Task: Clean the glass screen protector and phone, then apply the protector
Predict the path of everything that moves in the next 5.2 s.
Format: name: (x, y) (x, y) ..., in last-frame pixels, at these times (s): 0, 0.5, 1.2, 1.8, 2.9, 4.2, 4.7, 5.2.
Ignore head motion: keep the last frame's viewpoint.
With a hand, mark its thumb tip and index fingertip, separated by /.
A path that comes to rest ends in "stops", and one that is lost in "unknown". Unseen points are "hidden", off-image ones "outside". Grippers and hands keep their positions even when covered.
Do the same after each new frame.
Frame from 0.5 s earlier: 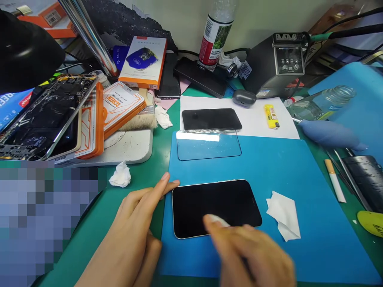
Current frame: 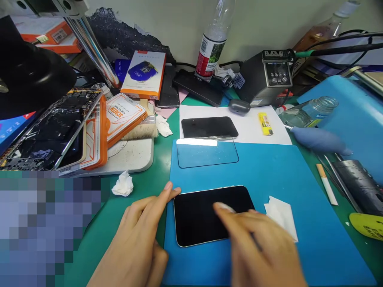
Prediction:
small white cleaning wipe: (226, 208) (226, 192) (184, 199) (244, 188) (230, 192) hidden (225, 219) (250, 215)
left hand: (148, 231)/(170, 184) (145, 233)/(171, 181) (150, 222)/(165, 182) (154, 220)/(168, 181) (148, 224)/(170, 181) (149, 225)/(171, 181) (150, 224)/(170, 183) (151, 220)/(171, 182)
right hand: (228, 233)/(213, 206) (224, 211)/(213, 188) (206, 218)/(189, 198) (254, 215)/(241, 191) (227, 218)/(215, 194) unknown

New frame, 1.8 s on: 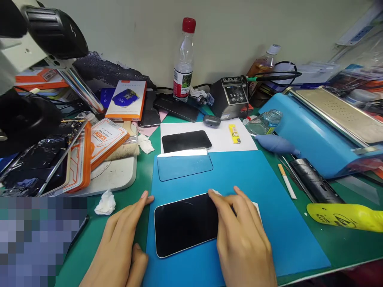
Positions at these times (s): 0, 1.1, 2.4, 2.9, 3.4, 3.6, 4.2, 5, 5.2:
small white cleaning wipe: (216, 193) (203, 198) hidden (202, 224) (222, 217) (184, 215) (196, 201) (261, 185) (265, 185)
left hand: (137, 235)/(147, 194) (131, 239)/(147, 194) (131, 240)/(147, 193) (133, 239)/(148, 195) (133, 234)/(149, 195) (135, 236)/(149, 195) (128, 239)/(150, 197) (138, 228)/(149, 193) (149, 232)/(151, 193)
right hand: (222, 215)/(211, 195) (200, 222)/(189, 201) unknown

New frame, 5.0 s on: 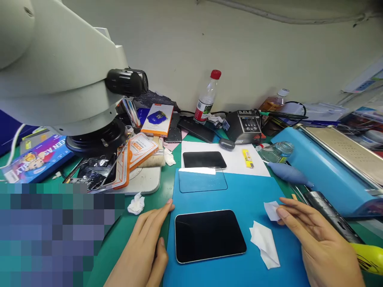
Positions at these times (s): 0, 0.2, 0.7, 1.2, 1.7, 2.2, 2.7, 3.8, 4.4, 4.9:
black-rimmed glass screen protector: (203, 180) (203, 180) (203, 180) (203, 180) (204, 180) (215, 198) (232, 245) outside (220, 271) (215, 259)
left hand: (158, 232)/(172, 201) (167, 238)/(173, 202) (176, 244)/(180, 198) (191, 192)/(190, 172) (190, 191)/(191, 175) (190, 212)/(200, 187) (190, 276)/(193, 239) outside/(220, 259) outside/(192, 232) outside/(184, 231)
right hand: (279, 208)/(283, 199) (279, 210)/(280, 203) (292, 214)/(282, 199) (301, 218)/(280, 197) (304, 218)/(276, 196) (301, 219)/(280, 196) outside/(247, 213) outside/(246, 239) outside/(232, 233) outside/(237, 223)

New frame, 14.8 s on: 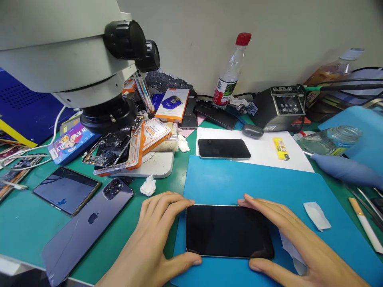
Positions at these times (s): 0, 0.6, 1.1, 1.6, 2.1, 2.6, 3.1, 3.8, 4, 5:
black-rimmed glass screen protector: (229, 231) (227, 230) (226, 230) (225, 229) (223, 226) stops
right hand: (251, 252)/(247, 201) (262, 240)/(249, 202) (272, 240)/(252, 206) (274, 237)/(251, 208) (272, 239)/(246, 218) (261, 242)/(240, 221) (251, 247)/(231, 218) (270, 243)/(248, 228) (269, 233)/(246, 217) (228, 255)/(209, 222)

